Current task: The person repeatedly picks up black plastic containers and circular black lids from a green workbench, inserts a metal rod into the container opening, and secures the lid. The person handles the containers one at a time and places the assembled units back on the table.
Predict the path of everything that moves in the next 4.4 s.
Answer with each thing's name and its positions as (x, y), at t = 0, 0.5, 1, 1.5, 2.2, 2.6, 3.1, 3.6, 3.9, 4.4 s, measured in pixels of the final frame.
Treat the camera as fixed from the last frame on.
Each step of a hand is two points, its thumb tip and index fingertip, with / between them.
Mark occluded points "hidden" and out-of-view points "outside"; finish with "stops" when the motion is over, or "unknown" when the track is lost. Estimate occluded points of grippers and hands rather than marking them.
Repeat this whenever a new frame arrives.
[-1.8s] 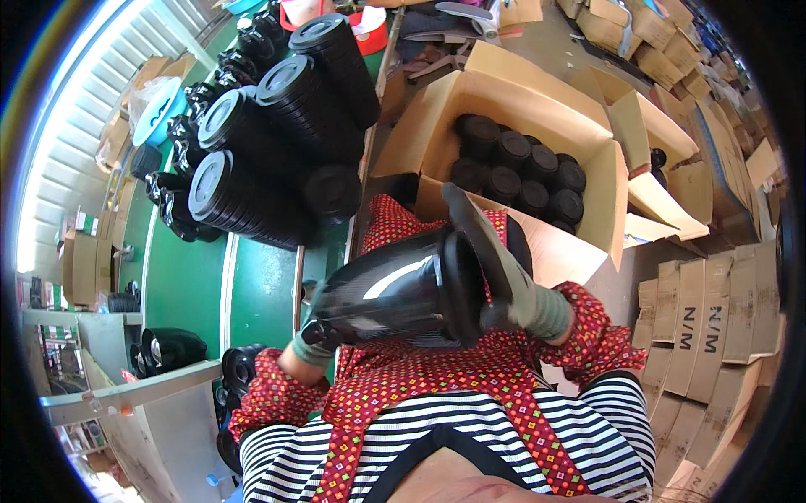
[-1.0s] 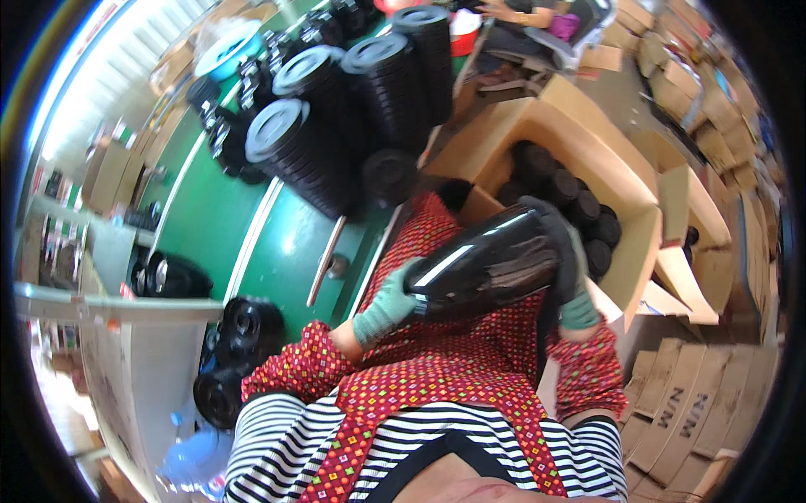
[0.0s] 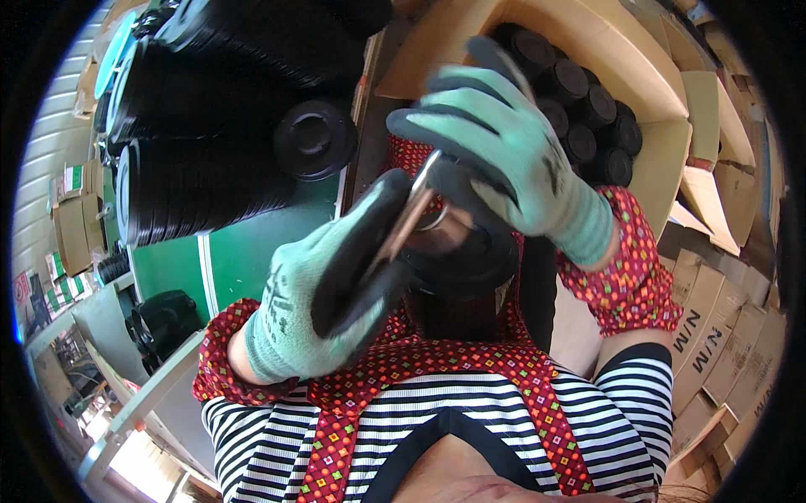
metal T-handle wrench: (413, 214) (460, 183) (456, 215) (481, 204) (468, 211) (496, 203) (460, 202) (466, 205) (470, 198) (299, 242)
left hand: (385, 276)/(392, 180) (542, 312)/(557, 265) (498, 382)/(535, 330) (376, 287)/(436, 289) (432, 230)/(450, 185) (457, 255)/(475, 217) (562, 265)/(574, 208) (535, 338)/(563, 308) (511, 334)/(539, 304) (341, 232)/(335, 195)
right hand: (443, 183)/(416, 137) (438, 194)/(410, 172) (439, 205)/(433, 215) (485, 259)/(478, 195) (498, 267)/(484, 183) (504, 166)/(476, 143) (401, 193)/(383, 201) (433, 217)/(415, 190) (443, 200)/(428, 167) (498, 316)/(482, 226)

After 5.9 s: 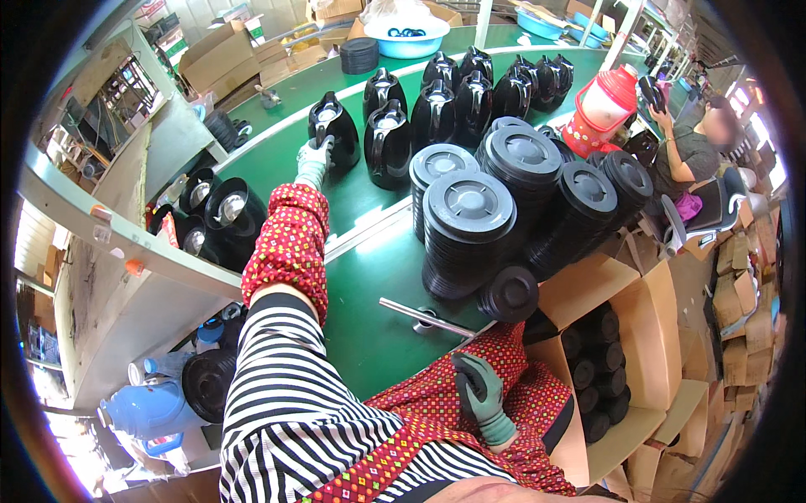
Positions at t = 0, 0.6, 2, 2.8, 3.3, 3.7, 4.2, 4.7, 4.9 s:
glossy black plastic jug: (236, 216) (240, 211) (502, 413) (404, 403) (459, 407) (497, 425) (541, 441) (526, 454) (522, 455)
round black lid: (514, 293) (514, 293) (514, 293) (516, 293) (531, 424) (568, 454) (579, 449) (573, 463) (556, 475)
left hand: (333, 136)/(328, 140) (267, 212)/(238, 197) (439, 371)/(446, 319) (414, 407)/(427, 366) (435, 384)/(461, 372) (455, 406)/(465, 372) (487, 407)/(492, 368) (487, 414)/(508, 398) (472, 405)/(479, 375)
right hand: (460, 377)/(459, 358) (452, 377)/(452, 359) (547, 432)/(532, 405) (497, 310)/(531, 269) (502, 458)/(552, 379) (534, 484)/(579, 410) (583, 468)/(611, 409) (588, 419)/(560, 407) (555, 496)/(598, 434)

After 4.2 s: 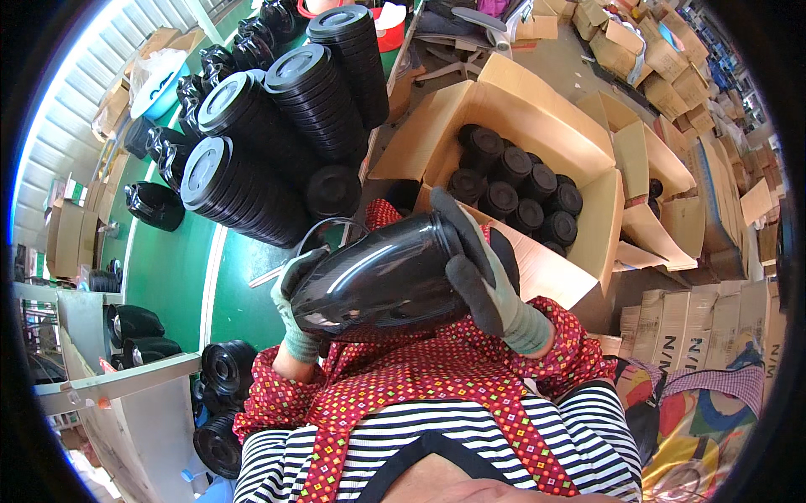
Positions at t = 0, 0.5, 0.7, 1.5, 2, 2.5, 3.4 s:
glossy black plastic jug: (375, 282) (382, 303) (365, 307) (388, 304) (384, 296) (373, 289) (461, 279)
round black lid: (456, 262) (468, 280) (451, 303) (475, 303) (473, 296) (451, 276) hidden
left hand: (351, 290)/(325, 257) (325, 294)/(312, 268) (321, 297)/(319, 270) (333, 292)/(336, 258) (327, 273)/(333, 250) (370, 300)/(359, 255) (449, 349)/(438, 267)
right hand: (445, 277)/(441, 200) (454, 228)/(423, 240) (454, 326)/(440, 232) (491, 260)/(442, 227) (458, 259)/(432, 239) (439, 317)/(433, 237) (471, 265)/(453, 235)

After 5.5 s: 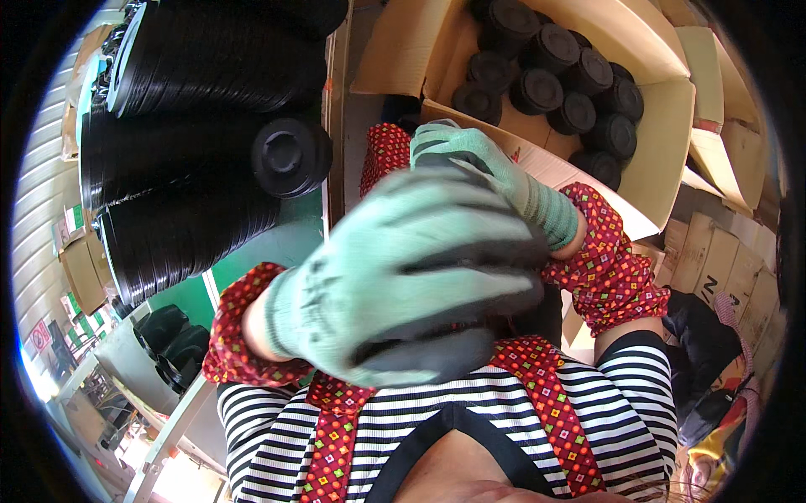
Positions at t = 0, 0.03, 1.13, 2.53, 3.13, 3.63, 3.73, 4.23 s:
metal T-handle wrench: hidden hidden (466, 230) (464, 203) (299, 206) (273, 234) stops
glossy black plastic jug: hidden hidden (434, 299) (434, 299) (447, 253) (281, 276) (233, 277) (151, 168)
round black lid: hidden hidden (433, 263) (433, 263) (484, 189) hidden hidden hidden
left hand: (460, 348)/(510, 252) (478, 350)/(528, 269) (564, 363)/(589, 297) (446, 198)/(430, 170) (300, 221)/(291, 217) (305, 337)/(279, 303) (250, 328)/(242, 301) (165, 171)/(169, 172)
right hand: (432, 184)/(411, 164) (434, 190)/(413, 171) (460, 234)/(441, 212) (465, 232)/(487, 159) (508, 190)/(504, 152) (344, 179)/(319, 182) (312, 197)/(305, 193) (362, 189)/(350, 189)

